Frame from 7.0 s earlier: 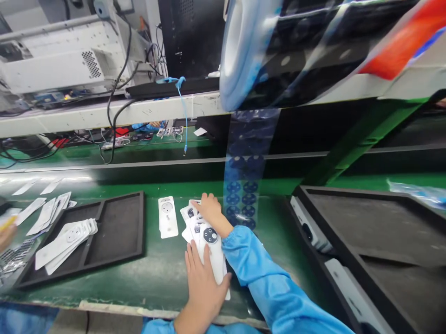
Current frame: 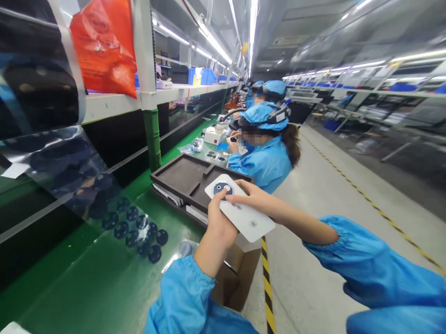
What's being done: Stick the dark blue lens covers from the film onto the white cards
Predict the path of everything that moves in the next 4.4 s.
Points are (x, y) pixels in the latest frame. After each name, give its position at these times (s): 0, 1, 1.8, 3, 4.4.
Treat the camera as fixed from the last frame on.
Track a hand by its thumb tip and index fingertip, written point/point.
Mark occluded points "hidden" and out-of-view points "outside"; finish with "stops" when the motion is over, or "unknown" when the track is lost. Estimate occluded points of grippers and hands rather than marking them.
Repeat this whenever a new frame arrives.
thick stack of white cards with dark lens covers: (239, 208) (174, 179) (173, 181) (168, 189) (168, 189)
clear film strip with dark blue lens covers: (101, 199) (101, 199) (101, 199) (101, 199) (93, 212)
right hand: (223, 197)/(226, 190) (161, 179)/(171, 170) (160, 169)/(167, 172) (126, 314)/(122, 304) (133, 253)/(123, 254)

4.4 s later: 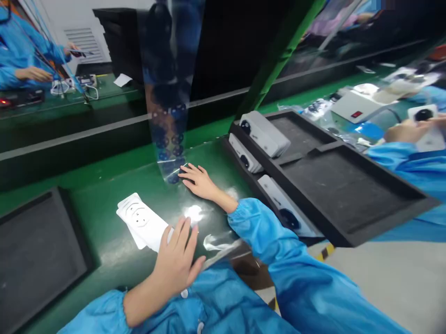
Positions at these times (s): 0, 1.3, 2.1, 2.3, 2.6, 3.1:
small pile of plain white cards: (144, 223) (144, 223) (144, 223) (144, 223) (143, 231) (149, 234)
clear film strip with dark blue lens covers: (169, 125) (175, 144) (173, 148) (171, 144) stops
dark blue round lens cover: hidden (196, 195) (168, 205) (160, 219) (152, 197) (145, 226)
left hand: (202, 252)/(197, 227) (193, 221)/(187, 201) (171, 206)/(170, 203) (161, 213)/(160, 215) (165, 242)/(155, 221) (164, 260)/(165, 250)
right hand: (185, 181)/(177, 177) (192, 201)/(186, 189) (180, 192)/(171, 204) (165, 212)/(162, 206) (150, 199)/(154, 188) (142, 221)/(149, 216)

